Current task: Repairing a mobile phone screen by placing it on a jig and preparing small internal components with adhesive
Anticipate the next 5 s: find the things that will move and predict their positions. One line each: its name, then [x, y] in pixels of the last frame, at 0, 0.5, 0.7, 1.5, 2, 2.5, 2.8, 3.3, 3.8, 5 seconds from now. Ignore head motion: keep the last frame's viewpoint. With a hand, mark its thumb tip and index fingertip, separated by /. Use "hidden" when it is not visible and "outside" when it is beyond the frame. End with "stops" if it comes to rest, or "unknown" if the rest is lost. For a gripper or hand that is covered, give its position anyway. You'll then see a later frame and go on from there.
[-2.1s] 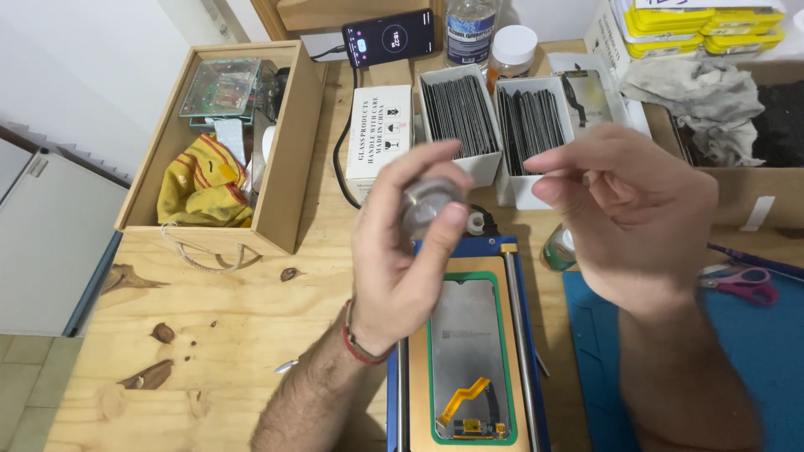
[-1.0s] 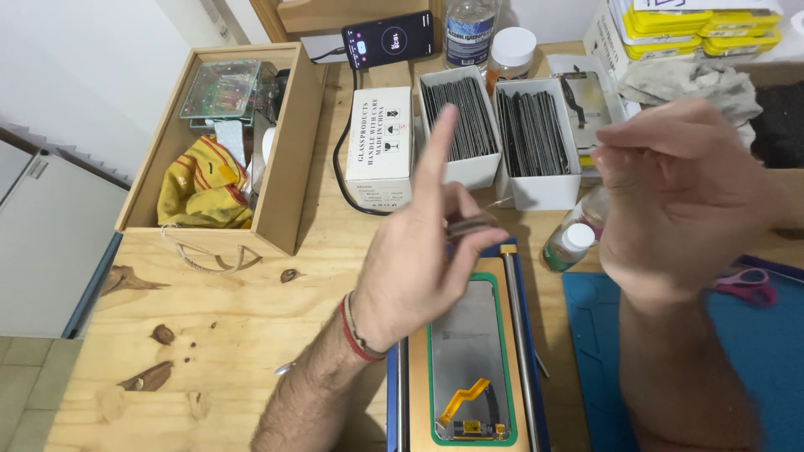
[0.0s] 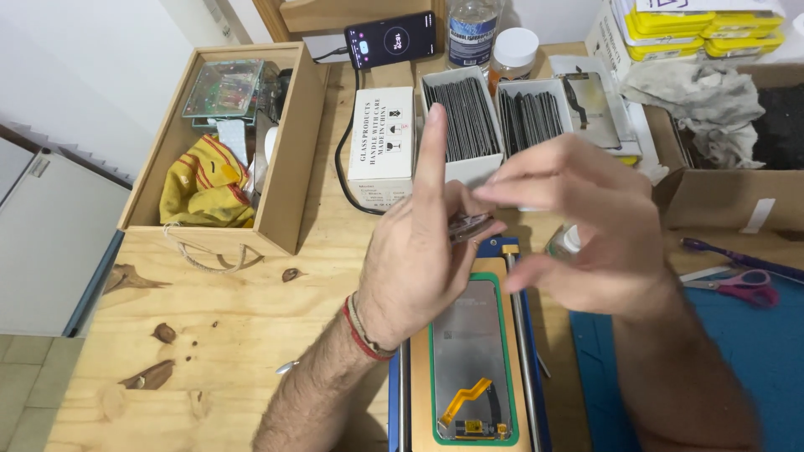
small round clear wire spool: [466, 227] [463, 234] [450, 228] [461, 225] [450, 226] [446, 213] [444, 214] [434, 206] hidden [403, 235]
left hand: [497, 217]/[426, 125] [505, 233]/[457, 126] [502, 230]/[454, 123] [491, 214]/[461, 124] [499, 229]/[463, 134] [474, 206]/[462, 197] [467, 223]/[438, 203] [414, 206]/[401, 194] [485, 228]/[503, 185] [446, 201]/[474, 207]
right hand: [500, 273]/[488, 200] [495, 205]/[493, 217] [506, 206]/[500, 213] [508, 187]/[498, 211] [504, 191]/[501, 198] [490, 196]/[492, 201] [482, 201]/[494, 201] [454, 222]/[469, 203] [495, 191]/[492, 213] [573, 170]/[557, 165]

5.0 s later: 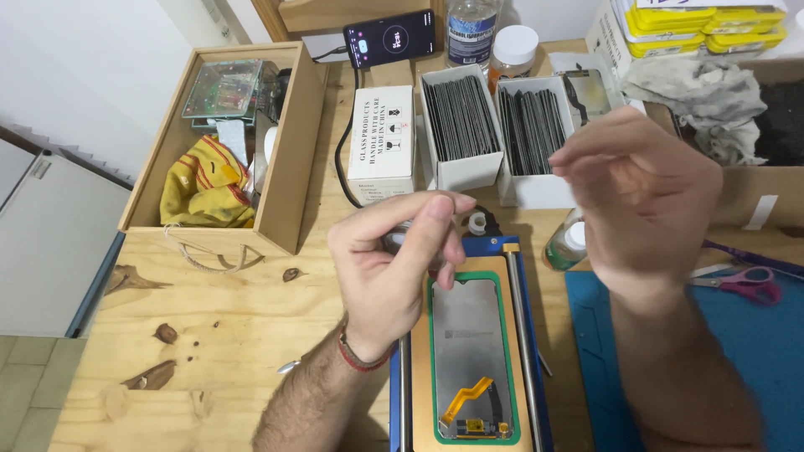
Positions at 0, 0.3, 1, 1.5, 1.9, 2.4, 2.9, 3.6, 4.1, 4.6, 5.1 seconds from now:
small round clear wire spool: [401, 236] [423, 244] [446, 257] [431, 255] [444, 261] [446, 264] [450, 267] [450, 272] [456, 275] [453, 273] [393, 260]
left hand: [444, 201]/[473, 207] [470, 217]/[494, 232] [492, 230]/[513, 242] [462, 224]/[485, 250] [480, 231]/[500, 262] [497, 243]/[507, 271] [498, 250]/[515, 261] [494, 250]/[509, 255] [498, 251]/[502, 252] [493, 243]/[493, 241] [430, 220]/[441, 216]
right hand: [573, 168]/[557, 164] [512, 233]/[507, 189] [526, 208]/[522, 209] [537, 198]/[531, 189] [514, 229]/[521, 206] [503, 249]/[497, 217] [507, 247]/[506, 246] [509, 231]/[509, 236] [519, 228]/[507, 222] [532, 238]/[538, 193] [584, 213]/[573, 199]

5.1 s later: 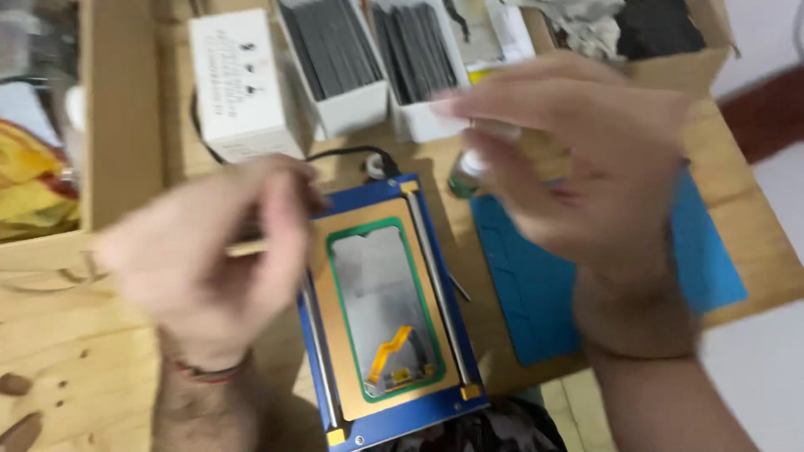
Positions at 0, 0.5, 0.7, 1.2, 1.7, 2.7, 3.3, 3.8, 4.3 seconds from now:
small round clear wire spool: [245, 239] [158, 250] [162, 258] [173, 279] [192, 265] [210, 257] [214, 250] [223, 248] [227, 242]
slim silver metal wire handle: [459, 288] [466, 273] hidden hidden hidden [503, 241] [498, 242] [493, 244] [510, 241]
left hand: [281, 177]/[299, 168] [190, 176]/[231, 180] [182, 186]/[226, 188] [199, 191]/[261, 211] [221, 180]/[273, 201] [255, 186]/[291, 201] [270, 204]/[286, 222] [275, 195]/[293, 212] [276, 184]/[299, 205]
right hand: [464, 135]/[449, 119] [468, 274]/[469, 274] [502, 261]/[485, 260] [531, 254]/[519, 271] [514, 244]/[507, 268] [515, 229]/[498, 242] [506, 232]/[504, 252] [515, 226]/[487, 245] [505, 244]/[503, 241]

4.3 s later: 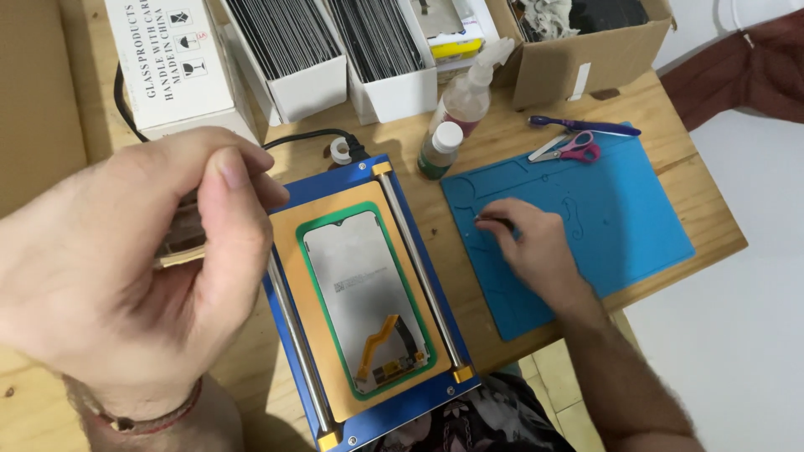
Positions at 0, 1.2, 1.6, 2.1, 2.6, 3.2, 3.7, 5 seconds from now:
small round clear wire spool: [182, 236] [241, 245] [255, 230] [266, 232] [271, 213] [265, 220] [238, 202] [253, 201]
slim silver metal wire handle: [484, 218] [367, 132] [362, 129] [361, 150] [358, 153] [346, 182] [298, 163] [312, 172]
small metal screw tip: hidden hidden hidden hidden hidden hidden [423, 171] [362, 147]
left hand: [238, 162]/[267, 187] [303, 181]/[319, 179] [307, 175]/[308, 167] [320, 180]/[324, 172] [368, 228]/[298, 136] [365, 190]/[318, 88] [323, 160]/[249, 90] [347, 188]/[242, 71]
right hand: [479, 223]/[476, 220] [388, 138]/[376, 110] [386, 126]/[367, 108] [385, 143]/[373, 124] [386, 152]/[368, 125] [382, 180]/[328, 125] [412, 161]/[412, 162] [366, 150]/[364, 117]

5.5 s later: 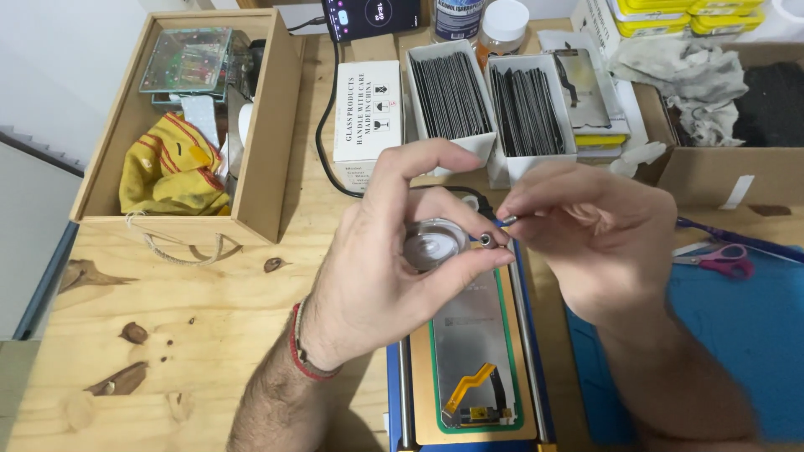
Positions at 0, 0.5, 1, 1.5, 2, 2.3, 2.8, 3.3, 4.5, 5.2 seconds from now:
small round clear wire spool: [436, 246] [437, 246] [443, 246] [451, 243] [453, 248] [446, 247] [460, 260] hidden [464, 257] [458, 263]
slim silver metal wire handle: [486, 240] [485, 241] [492, 241] [490, 232] [496, 238] [489, 234] [505, 256] [497, 250] [517, 234] [511, 244]
small metal screw tip: [506, 221] hidden hidden hidden hidden hidden hidden hidden [532, 224] [527, 238]
left hand: [509, 259]/[461, 165] [508, 261]/[461, 166] [514, 264]/[474, 168] [495, 240]/[474, 167] [506, 247]/[483, 173] [505, 247]/[485, 181] [516, 264]/[501, 200] [512, 252]/[507, 192] [529, 249]/[515, 243] [533, 249]/[510, 247]
right hand: [515, 227]/[516, 208] [515, 221]/[506, 229] [536, 215]/[523, 195] [493, 227]/[503, 225] [517, 222]/[520, 232] [613, 175]/[621, 165] [635, 176]/[639, 171] [521, 254]/[517, 246] [526, 232]/[543, 215] [521, 239]/[535, 226]

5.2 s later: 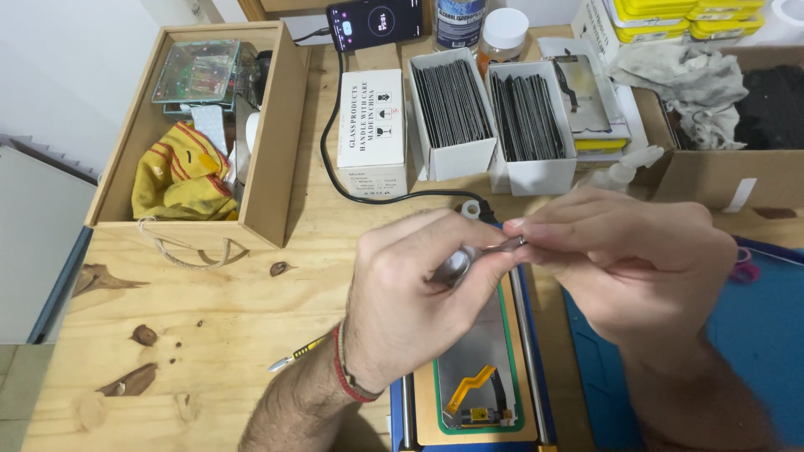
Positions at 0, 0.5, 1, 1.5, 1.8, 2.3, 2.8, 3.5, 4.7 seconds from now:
small round clear wire spool: [454, 265] [463, 274] hidden hidden hidden hidden [458, 266] [433, 198] [467, 264]
slim silver metal wire handle: [505, 246] [508, 251] [506, 241] [516, 238] [509, 236] [516, 237] [520, 226] [562, 195] [542, 241]
left hand: [525, 251]/[503, 249] [511, 246]/[489, 258] [492, 232]/[491, 243] [511, 239]/[511, 225] [497, 231]/[496, 237] [508, 233]/[505, 236] [522, 238]/[509, 215] [504, 277]/[414, 89] [518, 254]/[525, 262]
right hand: [516, 241]/[529, 228] [505, 264]/[528, 239] [498, 255]/[519, 236] [511, 239]/[532, 228] [502, 241]/[520, 237] [501, 234]/[521, 230] [531, 219]/[558, 203] [589, 190]/[605, 168] [562, 241]/[561, 217]

